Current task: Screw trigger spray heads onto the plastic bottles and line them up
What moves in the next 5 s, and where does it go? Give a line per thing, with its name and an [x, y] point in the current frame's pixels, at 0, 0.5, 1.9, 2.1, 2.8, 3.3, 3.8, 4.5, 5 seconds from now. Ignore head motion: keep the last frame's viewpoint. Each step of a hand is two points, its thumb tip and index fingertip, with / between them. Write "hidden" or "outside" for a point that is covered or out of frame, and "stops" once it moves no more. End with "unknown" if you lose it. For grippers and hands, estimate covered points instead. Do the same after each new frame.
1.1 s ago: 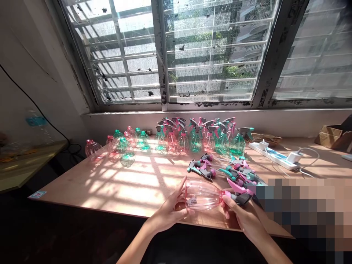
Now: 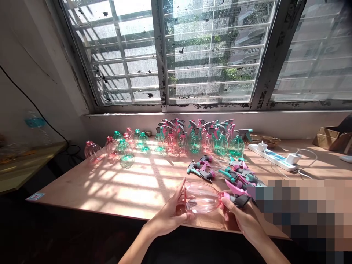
left hand: [193, 216]/[184, 179] [193, 217]/[185, 180] [188, 210]/[186, 183] [191, 215]/[188, 184] [193, 220]/[186, 181] [192, 217]/[185, 180] [192, 216]/[184, 180] stops

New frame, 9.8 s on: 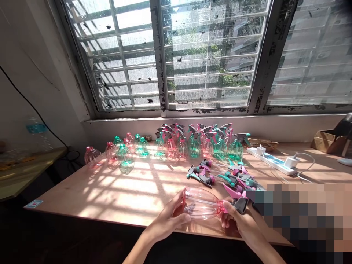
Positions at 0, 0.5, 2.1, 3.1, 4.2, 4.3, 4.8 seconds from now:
clear pink plastic bottle: [201, 204] [202, 204] [200, 204] [201, 206] [198, 202] [198, 203] [195, 209]
pink and grey trigger spray head: [238, 203] [239, 203] hidden [236, 206] [233, 211] [233, 212] [230, 211]
left hand: [187, 215]/[186, 187] [191, 223]/[186, 185] [189, 217]/[186, 187] [189, 221]/[186, 188] [192, 220]/[184, 184] [191, 221]/[185, 185] [193, 230]/[188, 193]

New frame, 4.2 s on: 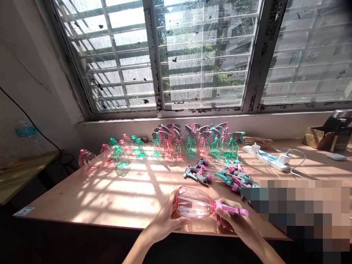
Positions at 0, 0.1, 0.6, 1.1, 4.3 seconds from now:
clear pink plastic bottle: [195, 202] [195, 203] [192, 209] [198, 210] [150, 157]
pink and grey trigger spray head: [230, 210] [230, 210] [227, 209] [231, 205] [146, 142]
clear green plastic bottle: [122, 164] [122, 164] [122, 164] [122, 164] [162, 195]
left hand: [189, 221]/[181, 185] [188, 221]/[182, 186] [190, 230]/[185, 193] [196, 233]/[190, 197] [165, 204]/[156, 185]
right hand: [214, 209]/[215, 217] [214, 210]/[215, 217] [212, 211]/[211, 214] [221, 205]/[217, 205] [213, 203]/[212, 209]

